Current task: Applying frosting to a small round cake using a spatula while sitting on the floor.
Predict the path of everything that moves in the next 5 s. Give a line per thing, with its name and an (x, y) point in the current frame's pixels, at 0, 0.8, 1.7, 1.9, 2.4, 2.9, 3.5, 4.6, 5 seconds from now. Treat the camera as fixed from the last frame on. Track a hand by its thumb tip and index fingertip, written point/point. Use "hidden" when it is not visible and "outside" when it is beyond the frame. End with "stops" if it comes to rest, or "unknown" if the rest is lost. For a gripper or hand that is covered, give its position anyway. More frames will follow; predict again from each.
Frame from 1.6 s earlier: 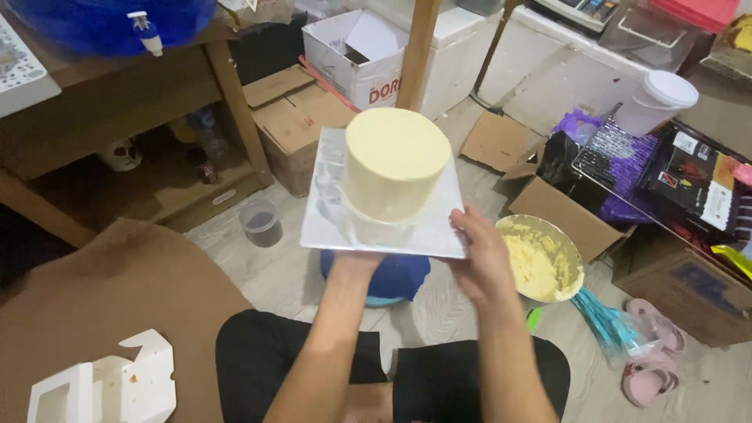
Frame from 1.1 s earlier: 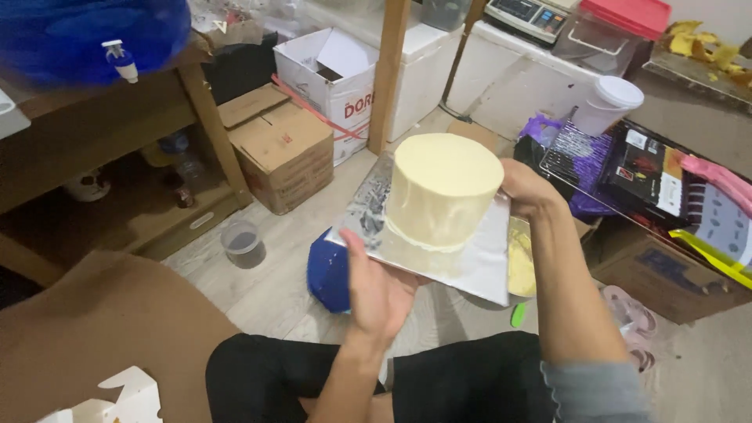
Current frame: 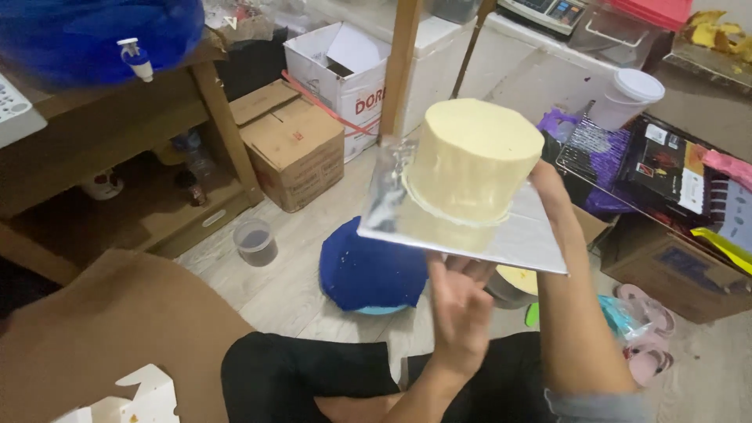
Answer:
frosted round cake on a square silver board: (468, 179) (392, 239) (352, 289) stops
green-handled metal spatula: (532, 313) (532, 313) (532, 313) (553, 328) (588, 337) (631, 347) (588, 255) (549, 291) (455, 256)
left hand: (487, 296)/(445, 222) (376, 285)/(372, 268) (339, 354)/(342, 365) (322, 369)/(323, 377) (347, 351)/(353, 356) (343, 343)/(340, 345) (341, 340)/(337, 340) (339, 346)/(338, 345) (334, 336)/(339, 337)
right hand: (534, 162)/(514, 161) (485, 244)/(454, 248) (532, 344)/(555, 346) (534, 346)/(553, 335) (540, 341)/(551, 334) (656, 370)/(643, 375) (621, 269)/(630, 274) (589, 308)/(584, 308) (504, 256)/(497, 253)

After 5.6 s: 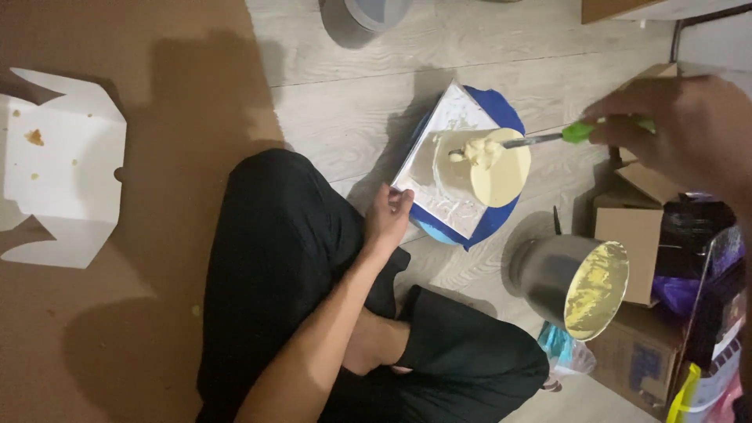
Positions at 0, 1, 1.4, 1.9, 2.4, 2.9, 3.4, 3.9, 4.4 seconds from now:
frosted round cake on a square silver board: (472, 165) (472, 165) (472, 165) (472, 156) (459, 152) (459, 152) (459, 152) (472, 152) (476, 154)
green-handled metal spatula: (555, 136) (504, 115) (506, 117) (532, 110) (510, 129) (517, 116) (508, 128) (512, 115) (513, 118)
turntable covered with blue cloth: (462, 167) (462, 167) (462, 167) (463, 153) (450, 148) (450, 148) (450, 148) (459, 150) (459, 152)
left hand: (410, 195)/(401, 196) (413, 193)/(406, 196) (413, 191)/(406, 195) (417, 202)/(405, 201) (417, 194)/(409, 196) (421, 203)/(411, 203) (421, 202)/(413, 206) (429, 202)/(410, 187) (423, 209)/(423, 201)
right hand: (602, 130)/(594, 111) (563, 98)/(517, 88) (547, 112)/(507, 99) (548, 97)/(545, 91) (520, 105)/(521, 111) (537, 100)/(535, 101) (526, 115)/(540, 121) (531, 97)/(535, 103) (536, 107)/(538, 98)

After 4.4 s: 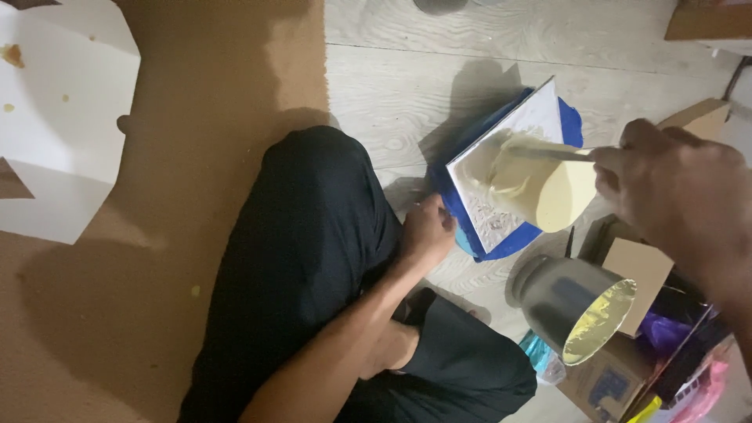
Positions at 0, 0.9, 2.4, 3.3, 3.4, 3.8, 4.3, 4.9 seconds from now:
frosted round cake on a square silver board: (531, 183) (543, 172) (547, 167) stops
green-handled metal spatula: (587, 157) (600, 144) (595, 172) (573, 315) (572, 317) (565, 316) stops
left hand: (450, 222)/(451, 214) (456, 213)/(447, 198) (454, 215)/(446, 205) (484, 172)/(486, 154) (489, 164)/(490, 157) (492, 163)/(493, 157) (487, 163)/(489, 157) (487, 184)/(484, 177)
right hand: (622, 154)/(623, 145) (625, 143)/(626, 135) (622, 182)/(619, 163) (581, 340)/(576, 327) (578, 342)/(573, 330) (570, 334)/(563, 327) stops

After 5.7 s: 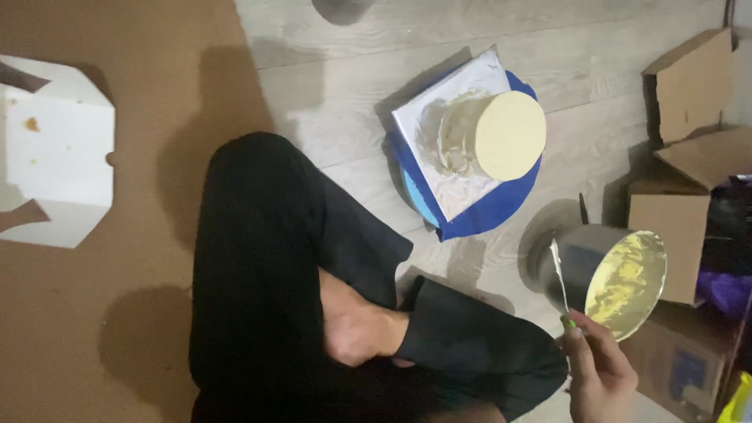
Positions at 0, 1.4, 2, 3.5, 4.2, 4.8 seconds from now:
green-handled metal spatula: (566, 310) (545, 333) (543, 327) (552, 316) (571, 96) (541, 89)
turntable covered with blue cloth: (468, 155) (468, 155) (468, 155) (468, 155) (446, 154) (444, 146)
left hand: (384, 362)/(436, 402) (426, 190)/(436, 162) (415, 205)/(427, 180) (403, 234)/(392, 214) (409, 178)/(388, 160) (406, 176)/(391, 158)
right hand: (573, 336)/(571, 318) (551, 352)/(546, 338) (552, 351)/(547, 336) (552, 339)/(560, 321) (596, 92)/(593, 85) (561, 77)/(581, 72)

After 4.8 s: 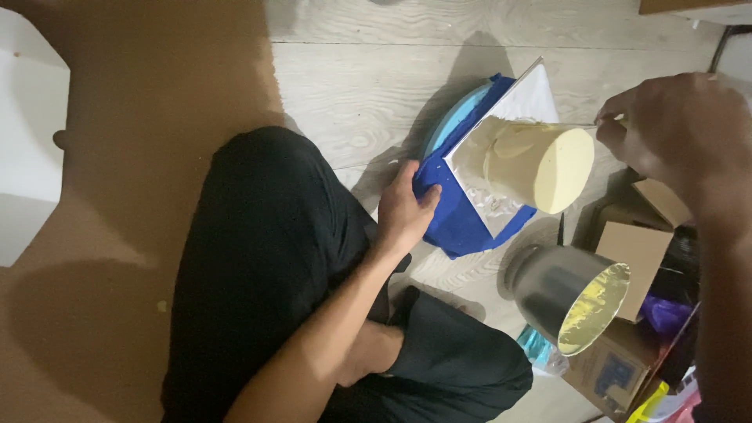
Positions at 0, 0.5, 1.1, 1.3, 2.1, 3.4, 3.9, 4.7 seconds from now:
frosted round cake on a square silver board: (530, 161) (528, 160) (528, 159) (533, 161) (528, 163) (533, 180) (529, 184) (519, 195)
green-handled metal spatula: (590, 126) (577, 155) (574, 141) (571, 161) (574, 143) (588, 151) (573, 167) (570, 166)
left hand: (437, 190)/(420, 167) (436, 189)/(421, 167) (441, 203)/(430, 195) (439, 197)/(425, 186) (437, 201)/(420, 195) (442, 224)/(427, 225) (444, 186)/(416, 160) (443, 212)/(426, 208)
right hand: (614, 119)/(633, 117) (597, 139)/(590, 143) (595, 134)/(631, 131) (595, 147)/(594, 155) (601, 137)/(610, 138) (612, 145)/(626, 147) (602, 157)/(603, 149) (600, 159)/(597, 156)

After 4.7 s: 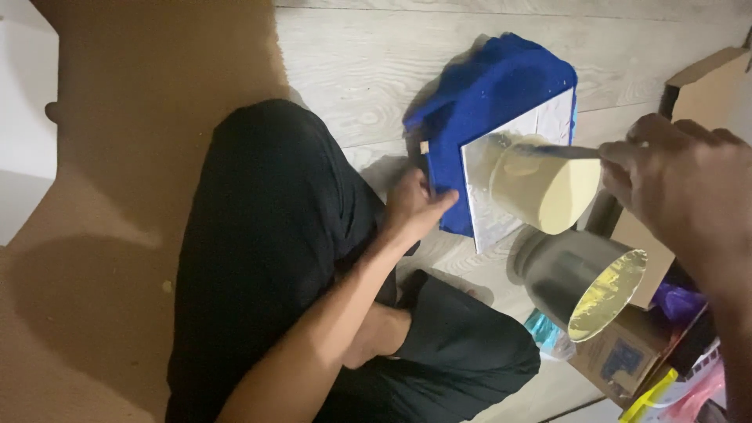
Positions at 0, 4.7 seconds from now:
frosted round cake on a square silver board: (536, 182) (410, 148)
green-handled metal spatula: (596, 154) (572, 348)
turntable covered with blue cloth: (496, 136) (411, 136)
left hand: (452, 197)/(434, 191) (256, 229)/(236, 247)
right hand: (631, 148)/(627, 144) (578, 360)/(568, 351)

